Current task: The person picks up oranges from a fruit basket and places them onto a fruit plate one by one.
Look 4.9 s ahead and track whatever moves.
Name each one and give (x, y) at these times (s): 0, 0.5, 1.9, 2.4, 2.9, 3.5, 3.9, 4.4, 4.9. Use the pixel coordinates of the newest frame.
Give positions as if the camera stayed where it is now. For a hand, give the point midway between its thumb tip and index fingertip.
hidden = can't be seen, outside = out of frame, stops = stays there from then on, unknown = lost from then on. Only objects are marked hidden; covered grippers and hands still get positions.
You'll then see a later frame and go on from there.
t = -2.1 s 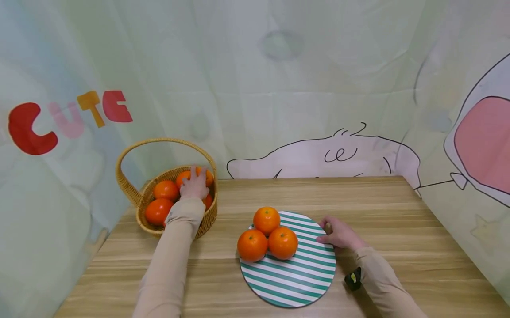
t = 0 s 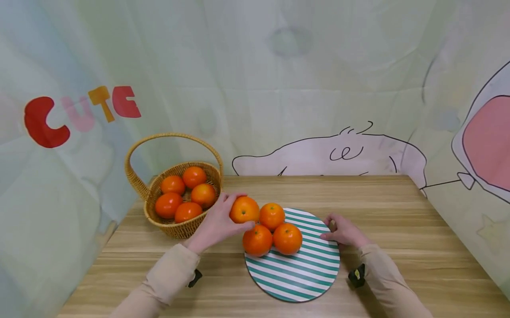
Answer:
orange: (245, 211) (266, 244) (276, 275) (274, 268) stops
left hand: (241, 208) (263, 240) (272, 266) (272, 267) (270, 266) (272, 266) (272, 266) (272, 256) (221, 195)

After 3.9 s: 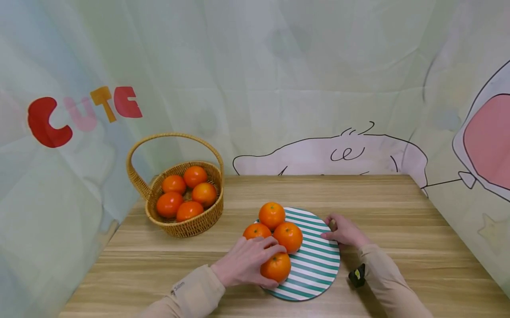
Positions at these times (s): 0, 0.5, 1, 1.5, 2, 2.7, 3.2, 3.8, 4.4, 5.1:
left hand: (272, 265) (272, 255) (221, 195) (200, 183) (200, 185) (201, 190) stops

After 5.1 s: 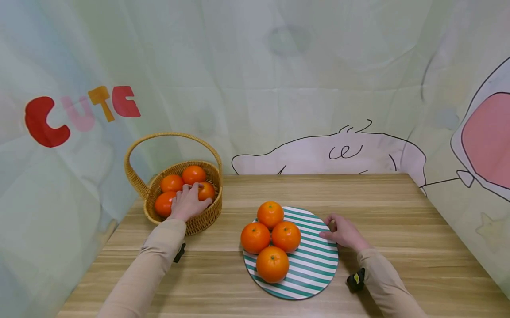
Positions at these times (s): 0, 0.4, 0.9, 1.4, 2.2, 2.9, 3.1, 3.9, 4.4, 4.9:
orange: (204, 193) (204, 193) (204, 193) (204, 193) (204, 193) (205, 194) (204, 193) (201, 184) (218, 184) (253, 186)
left hand: (199, 192) (201, 191) (201, 191) (201, 191) (199, 190) (199, 190) (200, 190) (196, 182) (216, 180) (249, 184)

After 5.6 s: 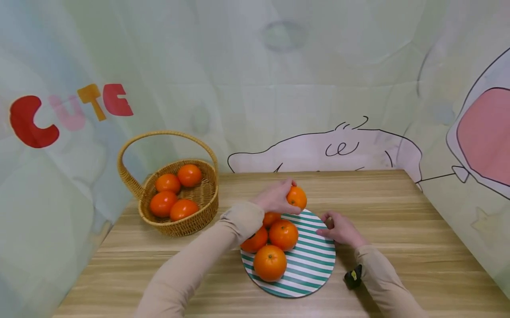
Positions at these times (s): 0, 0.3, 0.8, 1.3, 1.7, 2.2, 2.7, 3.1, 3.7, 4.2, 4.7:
orange: (295, 199) (298, 202) (297, 212) stops
left hand: (289, 197) (292, 200) (292, 208) (291, 209) (289, 202) (212, 168) (181, 188) (183, 195) (186, 200) (186, 201) (185, 194)

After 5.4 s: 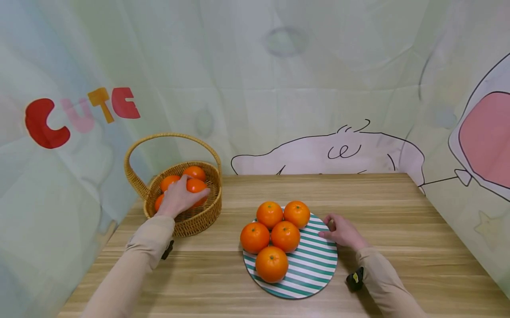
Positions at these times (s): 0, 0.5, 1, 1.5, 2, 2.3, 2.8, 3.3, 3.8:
reddish orange: (194, 192) (201, 187) (210, 188) (219, 187) (227, 188) (228, 190) (241, 194) (259, 204) (272, 213)
left hand: (192, 182) (198, 183) (207, 184) (216, 184) (222, 186) (225, 187) (239, 191) (256, 204) (270, 213)

